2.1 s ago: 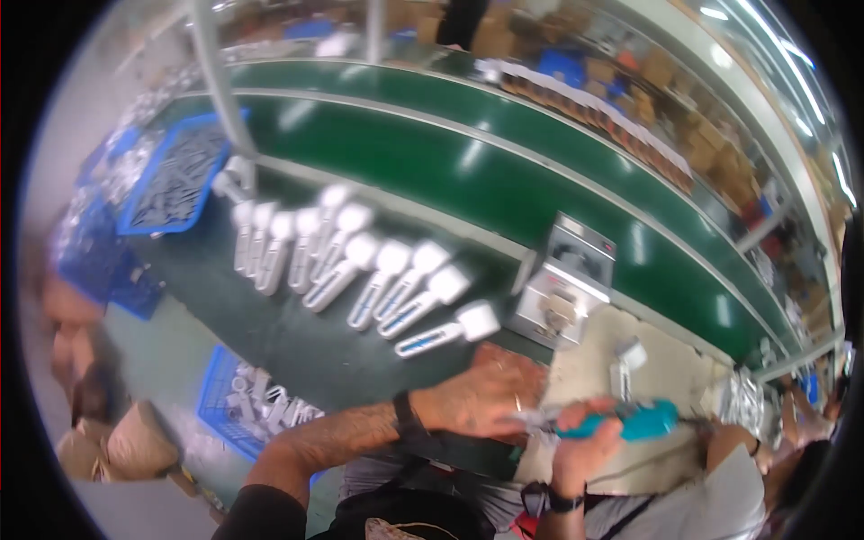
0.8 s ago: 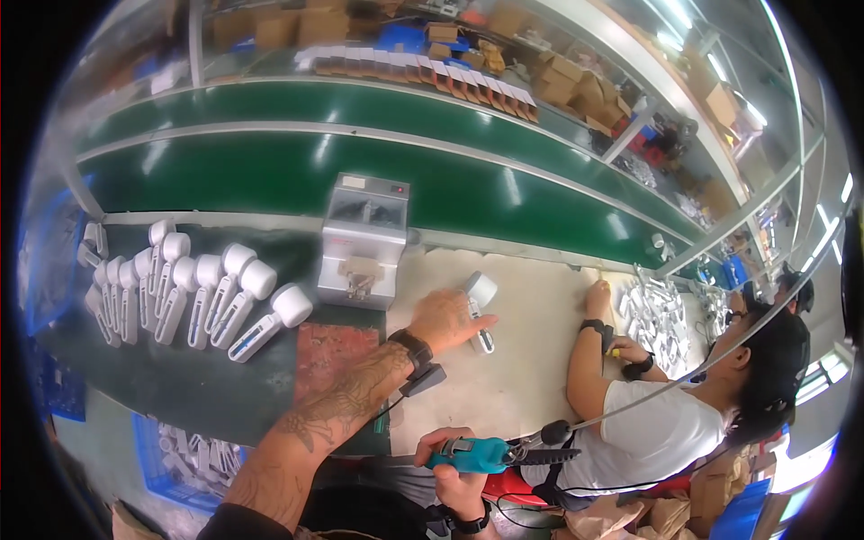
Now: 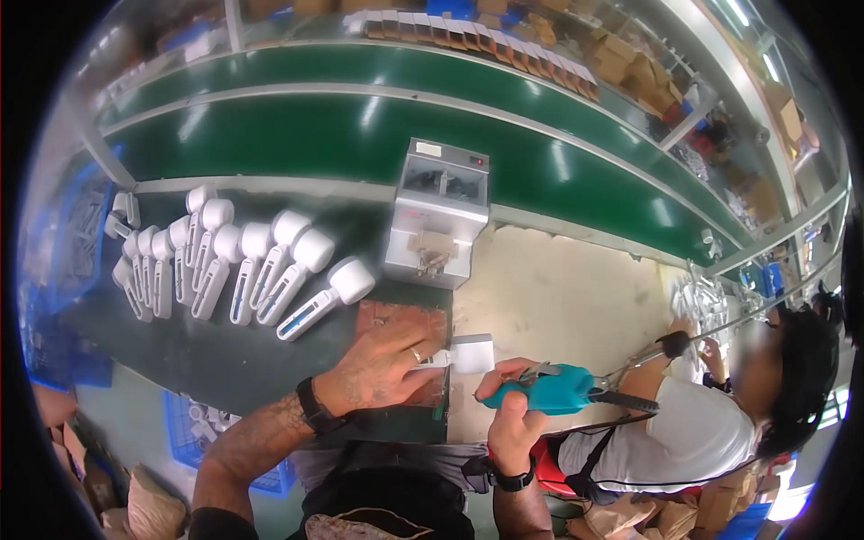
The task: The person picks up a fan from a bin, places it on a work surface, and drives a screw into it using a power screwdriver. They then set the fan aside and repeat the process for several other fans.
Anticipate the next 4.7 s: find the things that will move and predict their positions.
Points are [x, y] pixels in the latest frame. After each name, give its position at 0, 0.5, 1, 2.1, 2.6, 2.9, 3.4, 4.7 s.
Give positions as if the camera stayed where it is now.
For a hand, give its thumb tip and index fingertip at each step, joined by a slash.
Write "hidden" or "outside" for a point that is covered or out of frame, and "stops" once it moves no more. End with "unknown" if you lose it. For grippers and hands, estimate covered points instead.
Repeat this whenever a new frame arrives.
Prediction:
teal power screwdriver: [551, 390] [527, 252] [484, 229] [518, 305] [493, 223] [486, 232] [530, 338] [608, 349]
white handheld fan: [455, 356] [434, 351] [429, 344] [436, 347] [423, 345] [425, 343] [431, 347] [440, 374]
left hand: [434, 369]/[437, 349] [429, 362]/[434, 333] [429, 365]/[434, 332] [430, 363]/[432, 331] [427, 363]/[435, 322] [426, 363]/[433, 324] [422, 354]/[435, 326] [418, 381]/[429, 361]
right hand: [508, 394]/[502, 364] [489, 250]/[475, 234] [449, 234]/[444, 232] [474, 309]/[469, 302] [454, 221]/[453, 212] [451, 234]/[445, 230] [484, 352]/[477, 313] [627, 338]/[599, 314]

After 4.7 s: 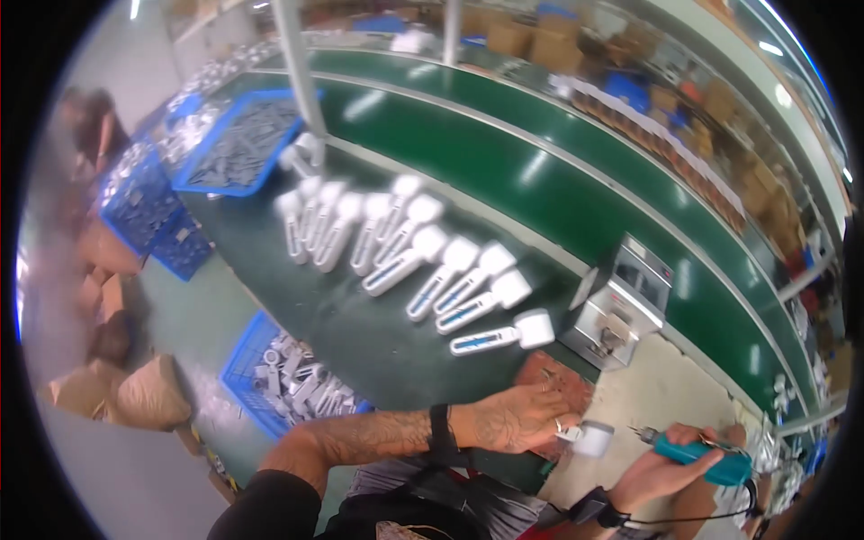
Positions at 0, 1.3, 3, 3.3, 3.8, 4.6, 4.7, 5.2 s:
teal power screwdriver: [702, 456] [674, 404] [671, 407] [668, 408] stops
white handheld fan: [576, 435] [272, 224] hidden hidden hidden hidden hidden hidden
white handheld fan: [370, 228] [370, 228] [356, 220] [339, 214] [349, 218] [355, 233] [348, 232] [253, 312]
bunch of three white handheld fans: [405, 234] [405, 234] [405, 234] [405, 234] [405, 234] [405, 234] [402, 226] [281, 285]
left hand: [549, 435]/[570, 421] [351, 247]/[320, 214] [377, 233]/[375, 222] [352, 219]/[344, 212] [361, 242]/[353, 228] [410, 280]/[404, 248] [409, 277]/[401, 248] [315, 338]/[297, 322]
right hand: [719, 451]/[707, 427] [670, 393]/[672, 379] [666, 399]/[666, 384] [660, 400]/[659, 383] [655, 399]/[656, 383] [651, 400]/[656, 381] [653, 401]/[656, 382] [660, 397]/[654, 381]

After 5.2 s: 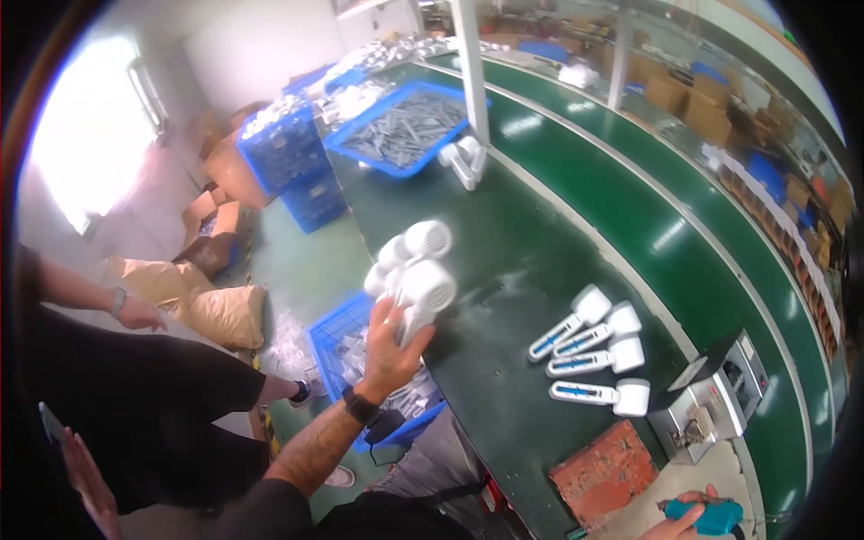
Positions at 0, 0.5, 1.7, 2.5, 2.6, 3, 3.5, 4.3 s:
teal power screwdriver: [706, 514] [703, 515] [691, 514] [685, 506] [698, 519] [709, 515] [696, 537] [669, 499]
bunch of four white handheld fans: [594, 352] [594, 352] [564, 352] hidden hidden hidden hidden hidden
left hand: [429, 330]/[418, 309] [366, 318]/[354, 306] [548, 393]/[551, 355] [360, 353]/[365, 347] [387, 362]/[386, 352] [395, 386]/[379, 370] [401, 393]/[389, 367] [410, 395]/[422, 369]
right hand: [706, 506]/[708, 489] [697, 505]/[707, 487] [684, 501]/[693, 488] [678, 498]/[687, 483] [692, 508]/[700, 496] [707, 504]/[711, 491] outside/[671, 534] [597, 529]/[620, 527]

